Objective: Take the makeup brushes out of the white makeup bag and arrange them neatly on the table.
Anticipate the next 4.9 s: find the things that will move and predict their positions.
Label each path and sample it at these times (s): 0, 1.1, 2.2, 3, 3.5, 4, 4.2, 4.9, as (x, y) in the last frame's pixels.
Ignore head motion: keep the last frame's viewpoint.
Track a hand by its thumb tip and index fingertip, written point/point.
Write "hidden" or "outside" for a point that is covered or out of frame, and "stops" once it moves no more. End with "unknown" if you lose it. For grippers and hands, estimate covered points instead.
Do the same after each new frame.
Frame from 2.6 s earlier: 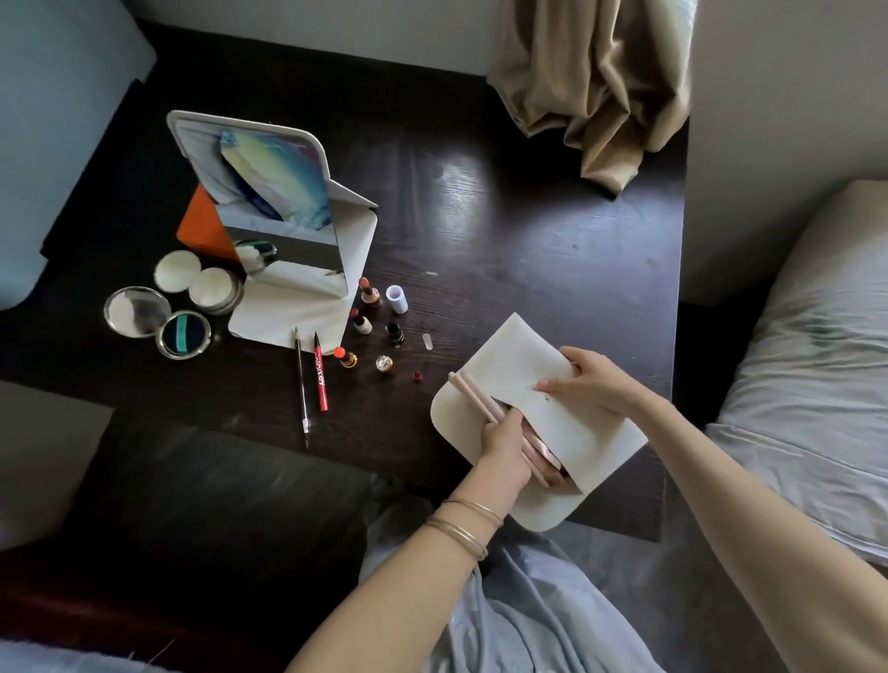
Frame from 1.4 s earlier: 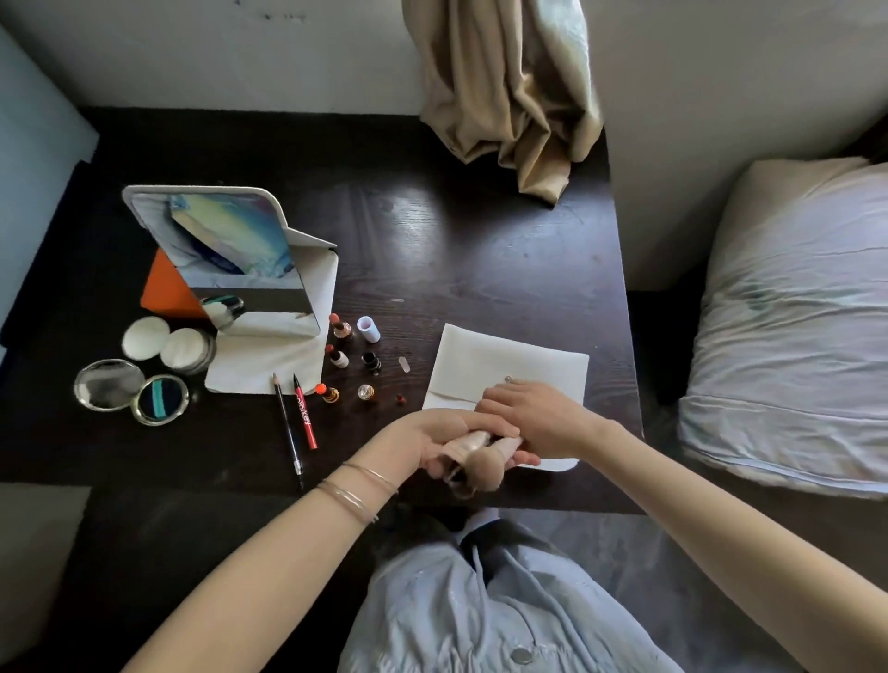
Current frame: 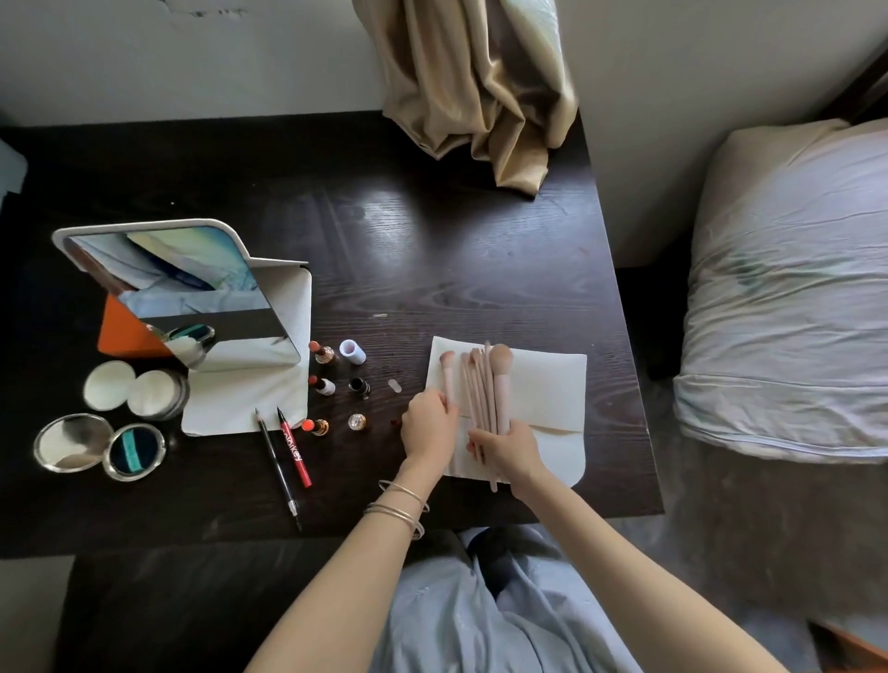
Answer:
left hand: (453, 401)/(446, 404) (465, 429)/(457, 397) (470, 404)/(469, 396) (470, 416)/(463, 415) (475, 414)/(473, 417) (471, 416)/(469, 415) (479, 411)/(476, 409) (487, 422)/(492, 414)
right hand: (470, 429)/(476, 431) (474, 426)/(481, 427) (472, 424)/(482, 413) (494, 429)/(494, 432) (484, 425)/(491, 431) (496, 423)/(499, 427) (494, 421)/(499, 426) (503, 423)/(503, 434)

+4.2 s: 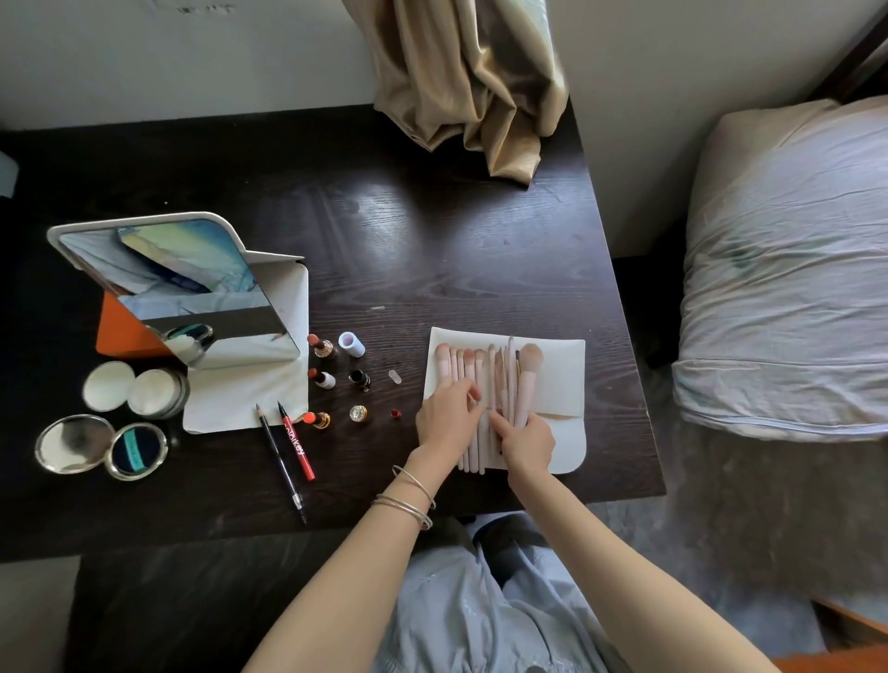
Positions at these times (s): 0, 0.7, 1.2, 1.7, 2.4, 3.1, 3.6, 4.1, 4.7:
left hand: (479, 399)/(477, 397) (488, 409)/(493, 402) (494, 415)/(493, 390) (493, 404)/(493, 386) (505, 403)/(507, 389) (515, 412)/(519, 387) (510, 412)/(518, 396) (512, 430)/(524, 377) (513, 427)/(502, 393)
right hand: (495, 408)/(500, 414) (503, 410)/(504, 421) (507, 411)/(518, 418) (500, 408)/(503, 418) (512, 418)/(516, 428) (522, 417)/(515, 427) (534, 420)/(527, 425) (529, 414)/(526, 420) (519, 416)/(519, 432)

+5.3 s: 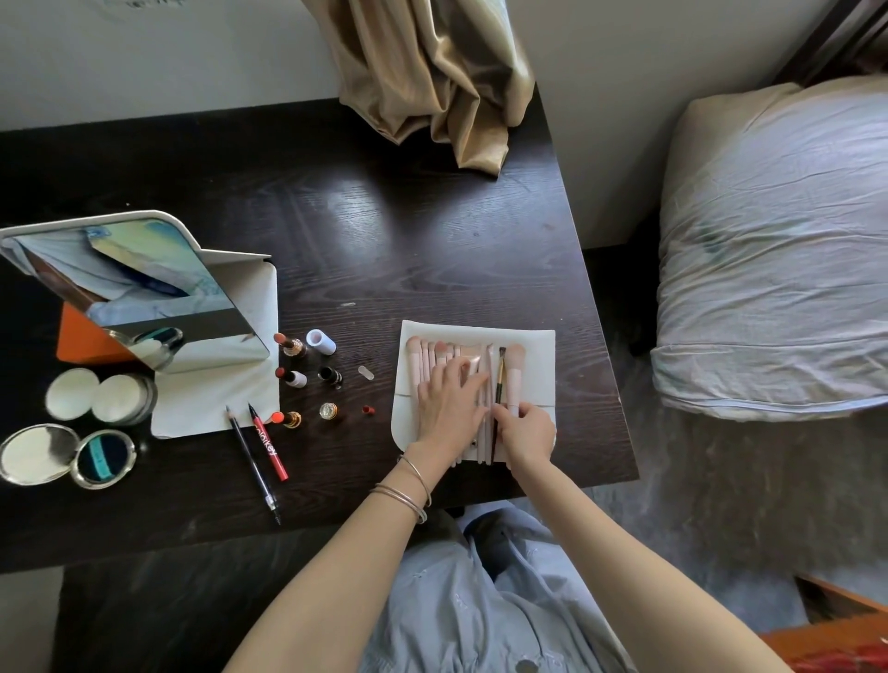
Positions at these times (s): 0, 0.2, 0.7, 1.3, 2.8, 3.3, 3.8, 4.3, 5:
left hand: (487, 400)/(486, 366) (485, 403)/(490, 368) (481, 417)/(468, 398) (476, 386)/(467, 373) (497, 403)/(489, 384) (489, 397)/(497, 383) (491, 401)/(493, 382) (471, 409)/(474, 400) (437, 461)/(445, 426)
right hand: (497, 404)/(497, 419) (506, 402)/(507, 418) (504, 404)/(507, 411) (503, 403)/(503, 414) (510, 407)/(520, 403) (512, 405)/(520, 405) (510, 407)/(519, 404) (510, 410)/(518, 406) (444, 462)/(455, 446)

